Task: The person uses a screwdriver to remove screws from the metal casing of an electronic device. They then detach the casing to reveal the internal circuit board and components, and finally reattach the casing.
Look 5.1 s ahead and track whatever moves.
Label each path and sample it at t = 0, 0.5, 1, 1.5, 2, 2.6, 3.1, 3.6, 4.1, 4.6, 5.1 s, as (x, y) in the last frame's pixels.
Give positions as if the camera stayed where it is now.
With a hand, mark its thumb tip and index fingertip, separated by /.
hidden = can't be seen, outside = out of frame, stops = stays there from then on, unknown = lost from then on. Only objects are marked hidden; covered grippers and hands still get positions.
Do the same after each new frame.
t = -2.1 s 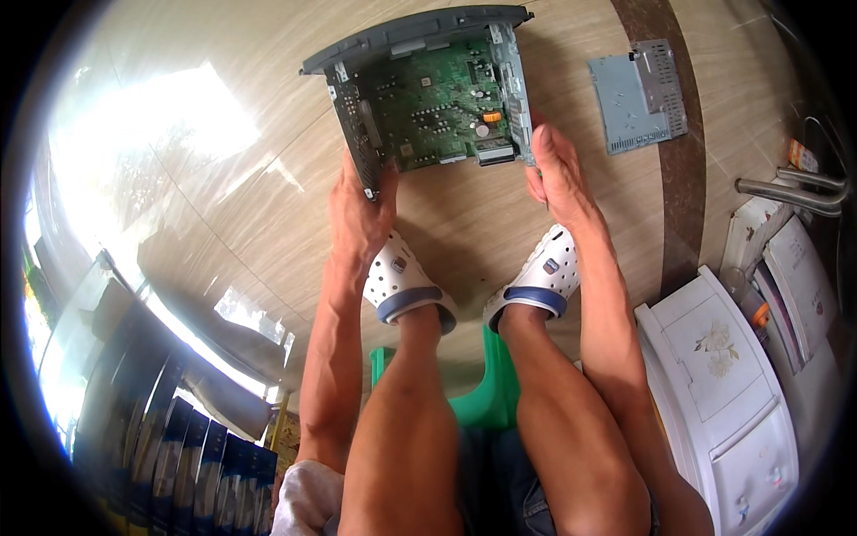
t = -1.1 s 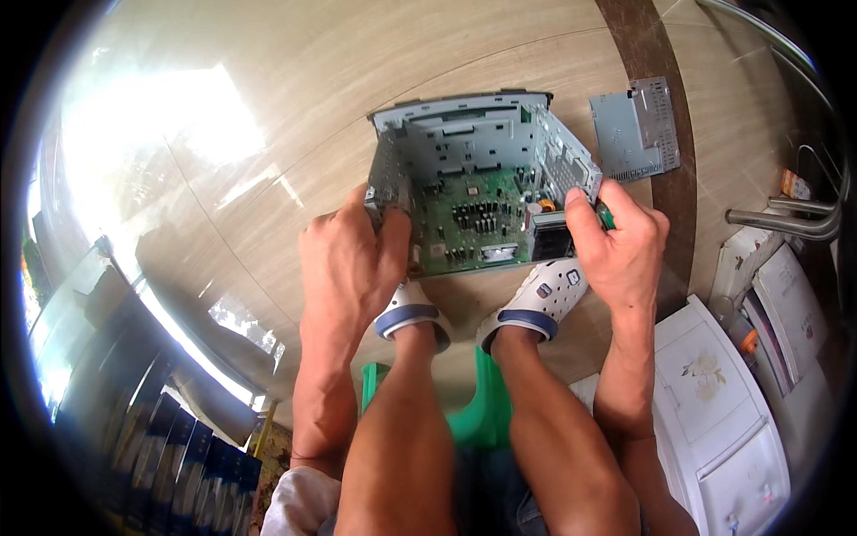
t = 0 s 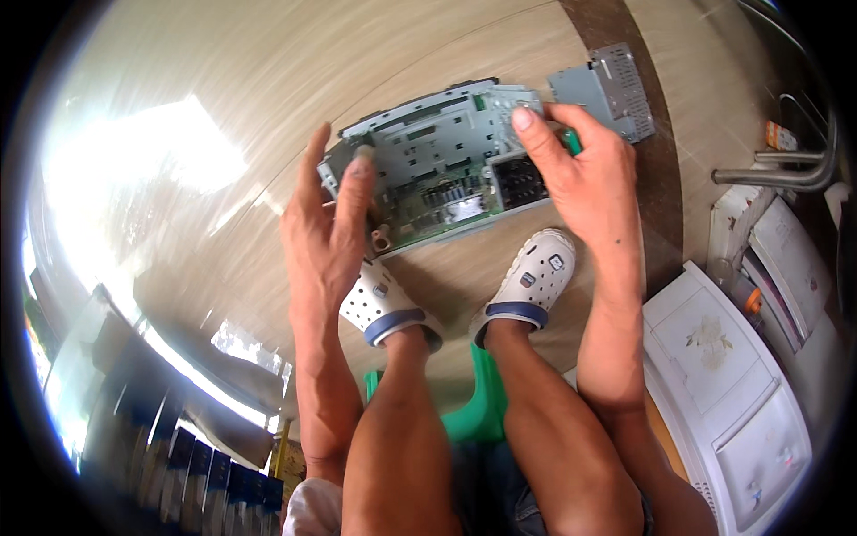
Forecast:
car stereo chassis with circuit board: (439, 167) (425, 161) (414, 154) (415, 158) (436, 158) (436, 157) (434, 158) (415, 158) (423, 153) (446, 149) (388, 167)
perforated silver metal plate: (620, 90) (620, 90) (620, 90) (618, 83) (615, 81) (614, 77) (612, 77) (677, 98) (689, 152) (686, 137) (438, 144)
green-handled screwdriver: (572, 141) (586, 177) (598, 202) (600, 208) stops
left hand: (358, 159)/(323, 137) (305, 151)/(319, 128) (301, 145)/(315, 126) (291, 160)/(315, 127) (299, 157)/(331, 123) (300, 150)/(333, 120) (302, 153)/(330, 121) (287, 155)/(318, 125) (291, 148)/(322, 118) (308, 142)/(336, 114) (317, 138)/(350, 115)
right hand: (521, 113)/(541, 119) (566, 162)/(566, 165) (588, 201)/(595, 192) (622, 114)/(645, 95) (610, 106)/(636, 69) (612, 103)/(630, 57) (612, 102)/(631, 58) (710, 110)/(663, 72) (730, 222)/(669, 97) (740, 233)/(666, 84) (552, 201)/(469, 119)

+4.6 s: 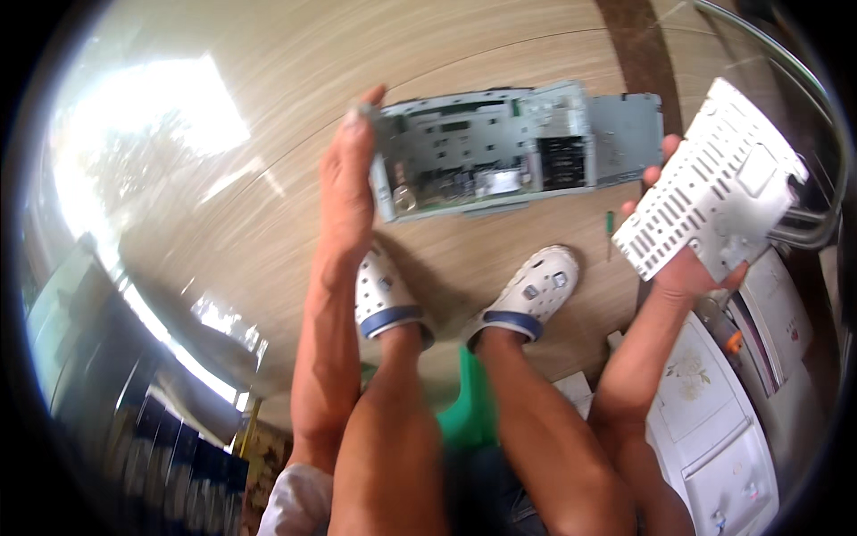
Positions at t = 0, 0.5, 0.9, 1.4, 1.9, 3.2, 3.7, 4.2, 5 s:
car stereo chassis with circuit board: (482, 151) (423, 158) (397, 166) (391, 167) (391, 170) (474, 158) (469, 156) (462, 160) (458, 172)
perforated silver metal plate: (712, 185) (517, 146) (484, 148) (481, 141) (478, 137) (479, 141) (474, 139) (464, 144) (458, 156)
left hand: (348, 116)/(372, 95) (358, 114)/(389, 98) (352, 112)/(389, 97) (350, 111)/(387, 95) (353, 112)/(391, 95) (343, 114)/(386, 96) (345, 110)/(402, 99) (345, 116)/(369, 96) (408, 140)/(358, 116)
right hand: (743, 276)/(699, 132) (588, 221)/(535, 129) (556, 195)/(489, 129) (544, 183)/(474, 118) (541, 178)/(475, 112) (493, 101)/(484, 68) (506, 217)/(446, 88) (494, 198)/(440, 95) (492, 207)/(450, 106)

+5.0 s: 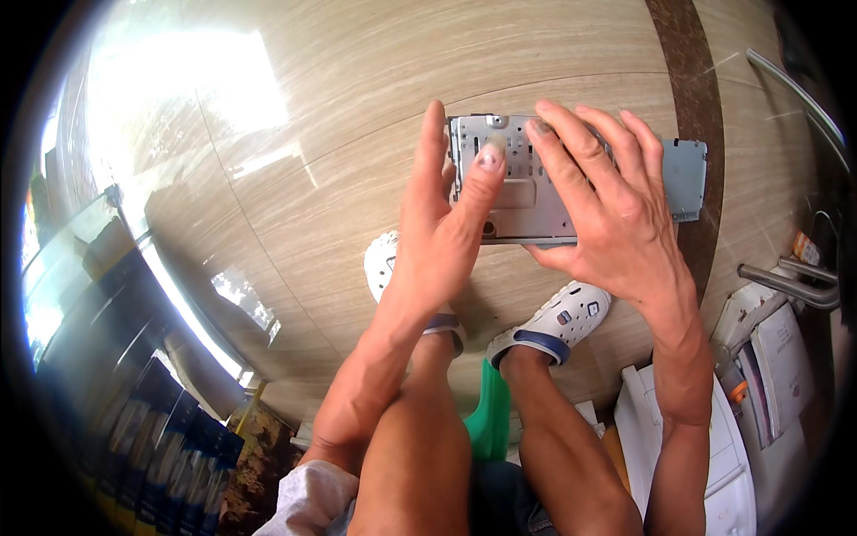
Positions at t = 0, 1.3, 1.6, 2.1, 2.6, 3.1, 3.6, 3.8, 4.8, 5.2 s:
car stereo chassis with circuit board: (536, 194) (538, 205) (533, 194) (551, 192) (560, 189) (555, 188) (553, 188) (573, 189) (581, 192) (581, 186)
perforated silver metal plate: (529, 177) (535, 198) (528, 183) (552, 175) (561, 173) (554, 172) (552, 172) (574, 176) (588, 172) (587, 167)
left hand: (499, 155)/(439, 119) (516, 160)/(460, 126) (495, 156)/(450, 126) (477, 146)/(438, 122) (467, 141)/(429, 115) (472, 142)/(430, 118) (474, 150)/(429, 116) (492, 158)/(451, 86) (561, 235)/(578, 119) (561, 228)/(584, 118)
right hand: (557, 232)/(542, 130) (551, 239)/(543, 142) (585, 243)/(640, 151) (669, 154)/(629, 122) (692, 170)/(631, 111) (691, 166)/(622, 118) (686, 159)/(620, 121) (688, 159)/(620, 121) (688, 153)/(621, 119) (687, 151)/(626, 114)

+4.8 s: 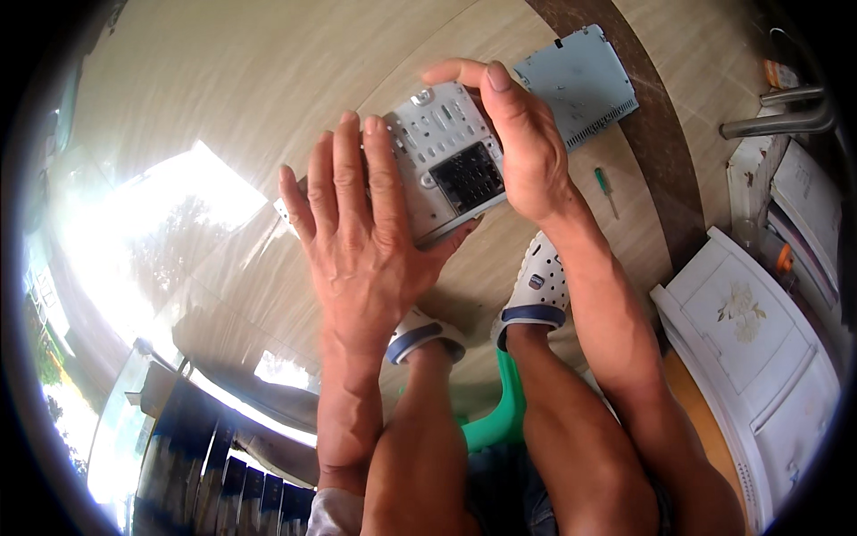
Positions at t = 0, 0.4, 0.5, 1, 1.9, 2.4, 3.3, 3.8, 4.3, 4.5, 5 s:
car stereo chassis with circuit board: (422, 181) (420, 175) (432, 173) (431, 165) (430, 169) (427, 170) (433, 177) (429, 179) (434, 174) stops
left hand: (453, 220)/(373, 120) (450, 214)/(376, 115) (455, 213)/(376, 115) (443, 210)/(369, 114) (440, 210)/(369, 112) (442, 219)/(375, 115) (448, 227)/(382, 125) (452, 227)/(380, 125) (447, 232)/(385, 124) stops
right hand: (503, 62)/(429, 79) (502, 60)/(431, 71) (506, 66)/(437, 71) (621, 119)/(613, 115) (582, 106)/(584, 99) (587, 105)/(589, 100) (599, 102)/(600, 96) (504, 87)/(489, 94) (484, 94)/(482, 100) (483, 93)/(479, 100) (496, 80)/(479, 67)

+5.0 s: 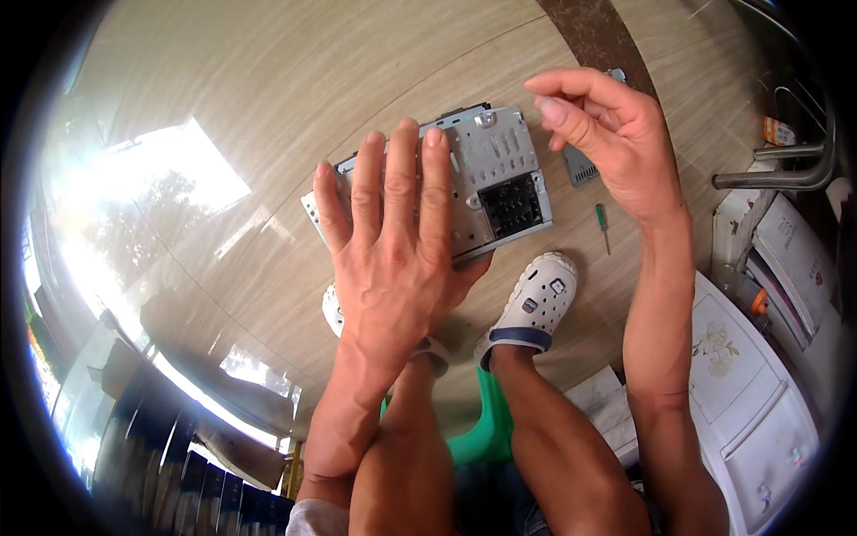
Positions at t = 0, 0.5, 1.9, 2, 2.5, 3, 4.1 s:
right hand: (547, 109)/(528, 93) (538, 117)/(530, 105) (545, 114)/(537, 102) (546, 108)/(537, 96) (538, 116)/(529, 105) (535, 121)/(529, 104) (578, 122)/(568, 105)

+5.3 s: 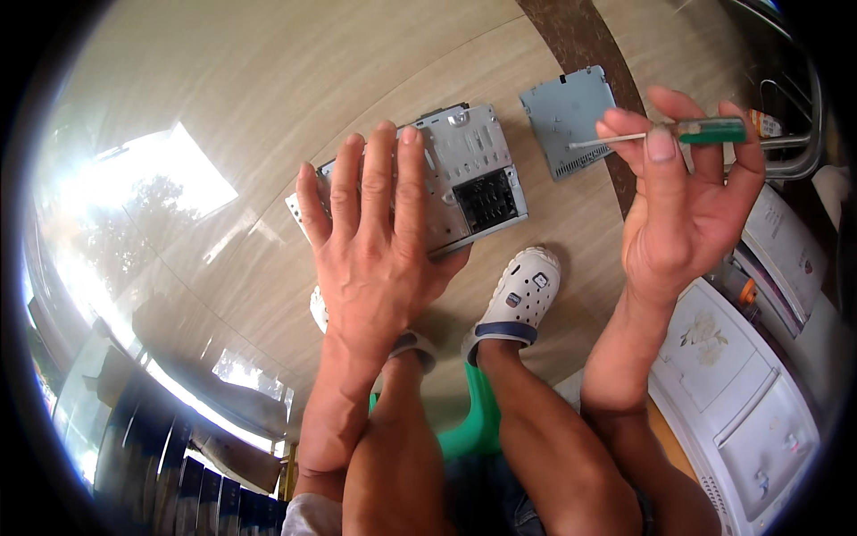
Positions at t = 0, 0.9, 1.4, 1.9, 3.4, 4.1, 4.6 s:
green-handled screwdriver: (676, 133) (590, 132) (585, 134) (579, 135) (545, 127) (527, 124) (521, 120)
right hand: (656, 133)/(717, 90) (574, 131)/(651, 84) unknown

